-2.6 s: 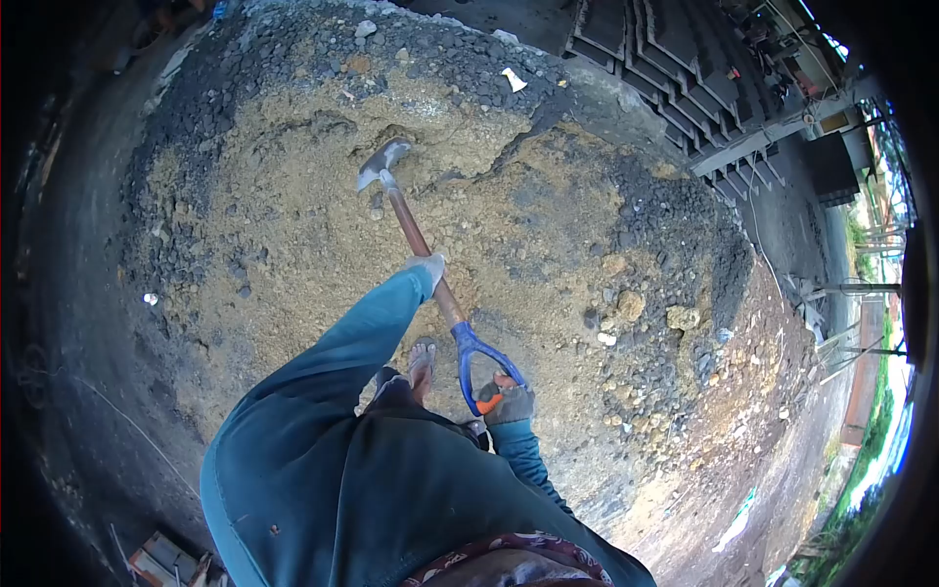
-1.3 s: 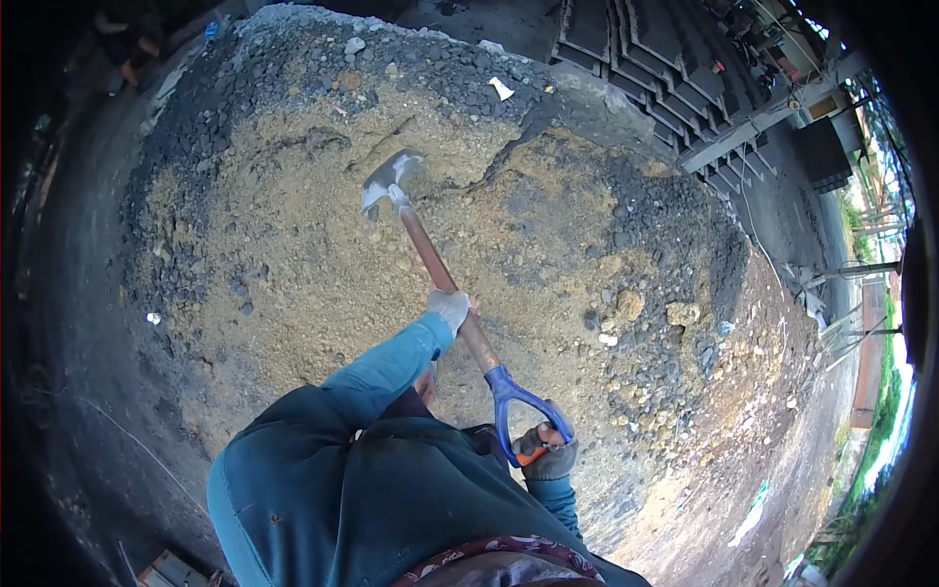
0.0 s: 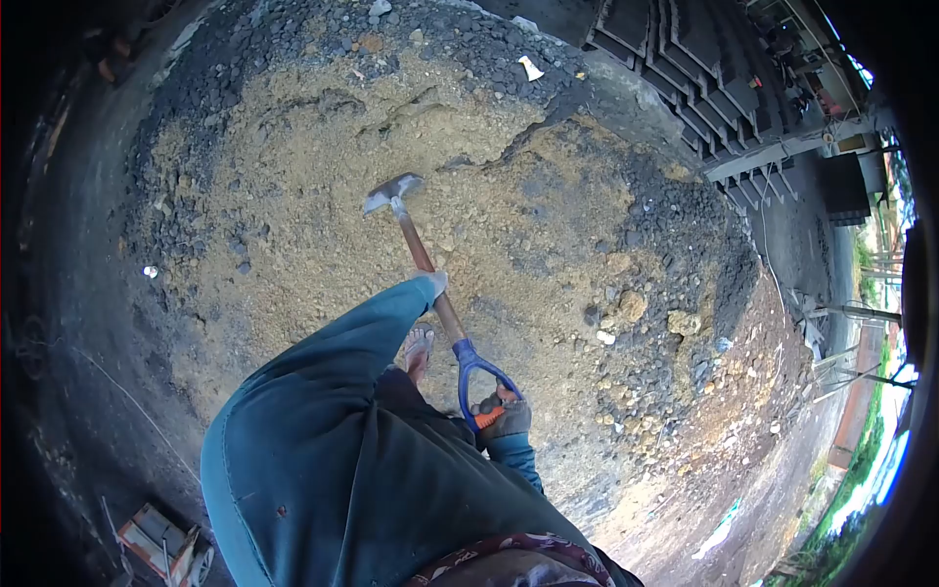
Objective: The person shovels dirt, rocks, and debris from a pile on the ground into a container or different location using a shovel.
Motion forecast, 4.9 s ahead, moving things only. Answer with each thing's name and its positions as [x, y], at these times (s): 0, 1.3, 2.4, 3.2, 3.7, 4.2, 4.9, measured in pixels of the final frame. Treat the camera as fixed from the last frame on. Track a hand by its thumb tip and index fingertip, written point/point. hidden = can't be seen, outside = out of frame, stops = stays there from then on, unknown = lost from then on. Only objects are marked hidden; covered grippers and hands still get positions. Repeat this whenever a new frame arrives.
shovel with wooden shaft and blue handle: [436, 291] [545, 347] [585, 334] [536, 338] [568, 341] [651, 333] [603, 394]
left hand: [440, 276]/[438, 284] [554, 340]/[553, 342] [574, 320]/[567, 322] [513, 311]/[511, 315] [549, 319]/[546, 321] [631, 322]/[631, 323] [594, 357]/[594, 358]
right hand: [501, 386]/[497, 391] [627, 410]/[625, 414] [648, 384]/[644, 389] [629, 380]/[628, 377] [670, 371]/[668, 363] [717, 350]/[717, 339] [671, 416]/[675, 408]

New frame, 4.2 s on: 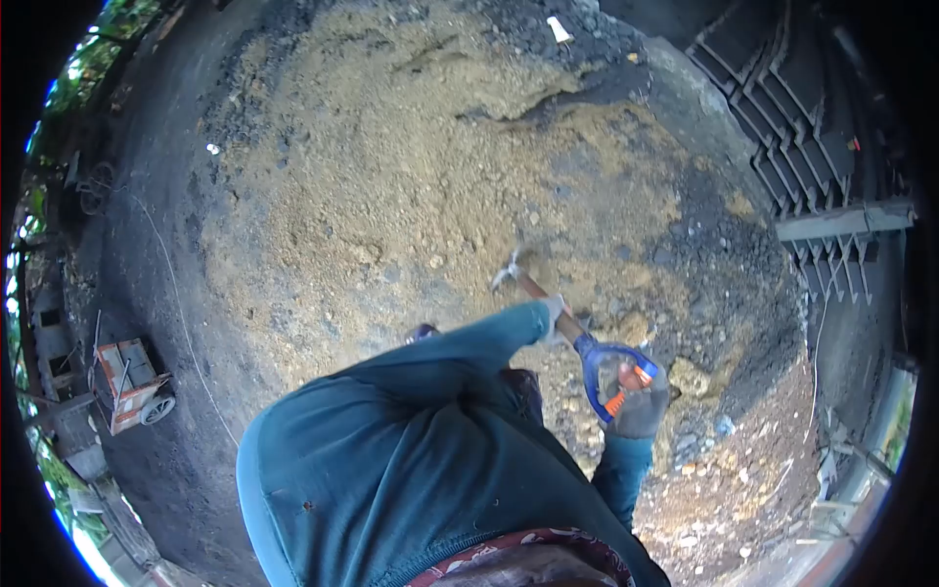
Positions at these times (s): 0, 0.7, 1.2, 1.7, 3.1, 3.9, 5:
shovel with wooden shaft and blue handle: [560, 317] [460, 358] [476, 435] [491, 377] [555, 314] [511, 190] [515, 206]
left hand: [567, 310]/[566, 311] [496, 326]/[498, 329] [526, 392]/[542, 393] [468, 327]/[468, 327] [541, 270]/[536, 272] [528, 188]/[524, 195] [523, 203]/[522, 204]
right hand: [623, 369]/[633, 356] [499, 423]/[511, 416] [450, 469]/[470, 429] [561, 473]/[566, 431] [630, 411]/[650, 382] [562, 262]/[577, 255] [541, 276]/[554, 270]

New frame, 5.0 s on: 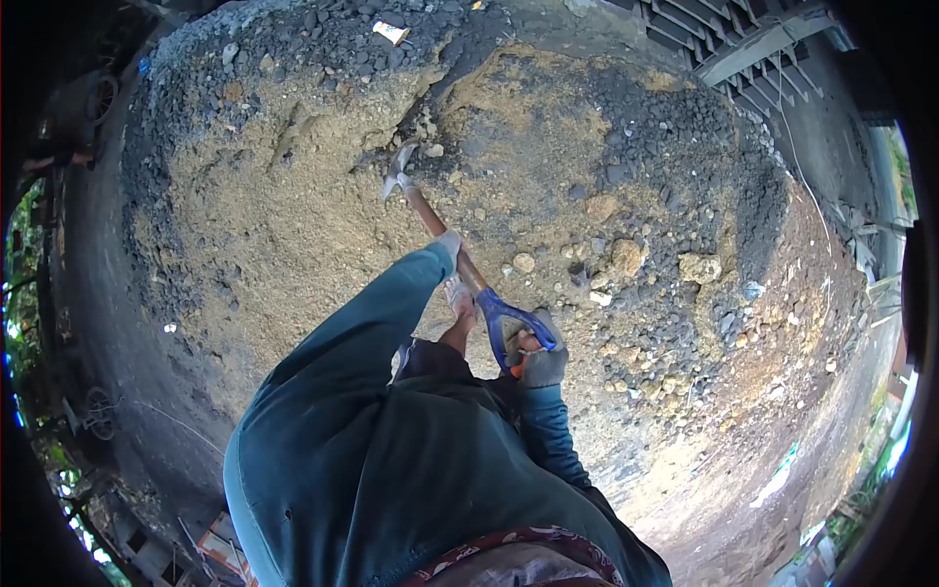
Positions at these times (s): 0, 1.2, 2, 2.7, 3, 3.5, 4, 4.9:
shovel with wooden shaft and blue handle: [459, 260] [573, 317] [604, 314] [504, 269] [477, 239] [542, 325] [519, 250] [514, 243]
left hand: [463, 236]/[463, 237] [578, 308]/[579, 314] [615, 306]/[610, 308] [507, 241]/[510, 244] [469, 204]/[472, 206] [529, 293]/[534, 297] [523, 232]/[519, 238] [507, 218]/[506, 224]
right hand: [523, 336]/[532, 318] [651, 398]/[650, 402] [710, 390]/[706, 381] [663, 368]/[668, 336] [577, 327]/[588, 300] [644, 369]/[651, 349] [618, 339]/[611, 335] [588, 314]/[590, 306]

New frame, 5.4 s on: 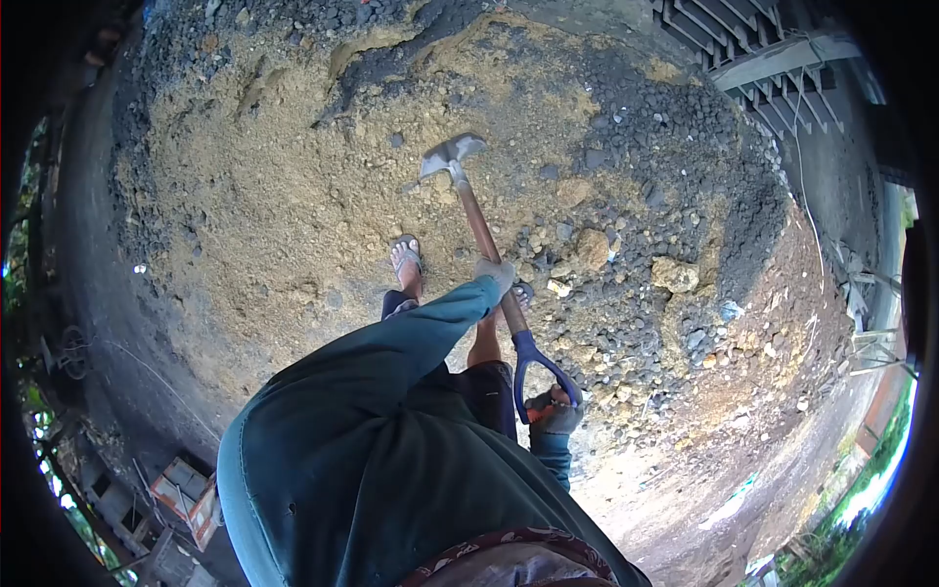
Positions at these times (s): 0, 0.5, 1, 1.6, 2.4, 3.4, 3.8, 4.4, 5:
shovel with wooden shaft and blue handle: [497, 271] [539, 268] [481, 277] [471, 235] [513, 241] [470, 232] [492, 247] [529, 176] [506, 226]
left hand: [504, 263]/[496, 265] [543, 251]/[542, 256] [482, 255]/[481, 261] [479, 219]/[468, 222] [520, 232]/[523, 235] [474, 230]/[477, 234] [474, 219]/[477, 224] [530, 163]/[527, 164] [519, 218]/[520, 221]
right hand: [558, 389]/[557, 386] [579, 377]/[595, 362] [552, 353]/[566, 338] [537, 326]/[537, 321] [623, 353]/[630, 333] [544, 327]/[534, 327] [616, 352]/[634, 338] [626, 247]/[629, 246] [621, 335]/[623, 328]

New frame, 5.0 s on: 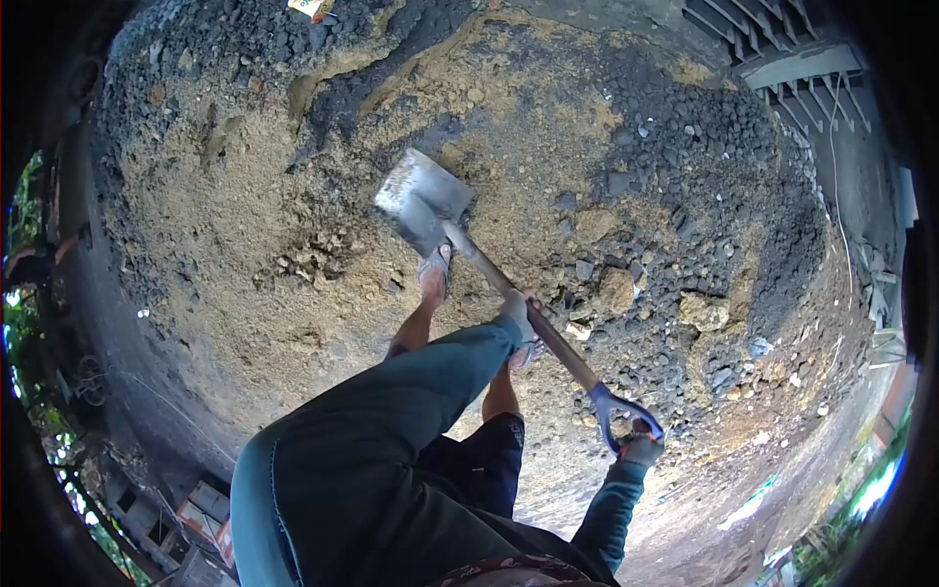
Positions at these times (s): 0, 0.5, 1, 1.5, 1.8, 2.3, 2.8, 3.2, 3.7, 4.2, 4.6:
shovel with wooden shaft and blue handle: [516, 302] [481, 230] [467, 342] [551, 292] [498, 291] [430, 408] [570, 390] [444, 458] [609, 515] [578, 501] [622, 529]
left hand: [531, 289]/[533, 294] [471, 201]/[473, 201] [434, 297]/[447, 307] [560, 277]/[559, 281] [485, 264]/[484, 265] [371, 346]/[387, 356] [574, 368]/[574, 376] [419, 367]/[424, 374] [612, 475]/[608, 473] [574, 452]/[569, 452] [629, 487]/[624, 484]
right hand: [642, 426]/[646, 419] [592, 314]/[594, 309] [605, 408]/[616, 400] [658, 372]/[658, 371] [607, 348]/[608, 350] [527, 484]/[536, 476] [639, 479]/[643, 474] [507, 577]/[525, 561] outside [617, 565]/[624, 558] outside

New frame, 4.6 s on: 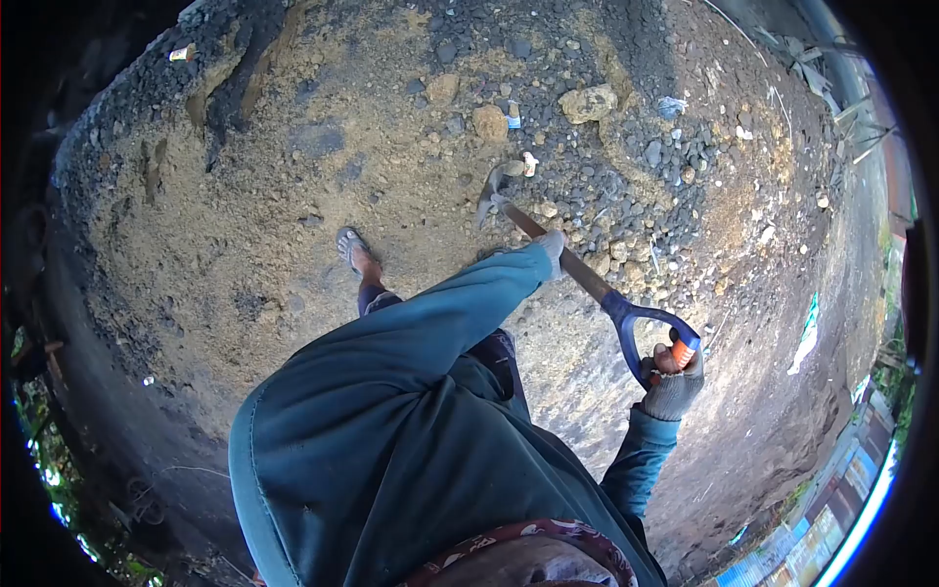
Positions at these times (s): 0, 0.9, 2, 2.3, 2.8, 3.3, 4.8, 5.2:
shovel with wooden shaft and blue handle: [572, 266] [549, 292] [569, 271] [500, 266] [509, 271] [373, 205] [319, 266] [294, 203]
left hand: [567, 237]/[562, 240] [538, 266]/[538, 269] [584, 256]/[580, 255] [501, 248]/[503, 249] [530, 270]/[527, 274] [364, 191]/[368, 198] [303, 242]/[310, 252] [298, 186]/[302, 194]
right hand: [664, 346]/[675, 334] [684, 400]/[658, 385] [658, 343]/[663, 338] [597, 351]/[606, 333] [600, 349]/[601, 349] [474, 237]/[480, 232] [449, 247]/[433, 203] [394, 151]/[393, 129]

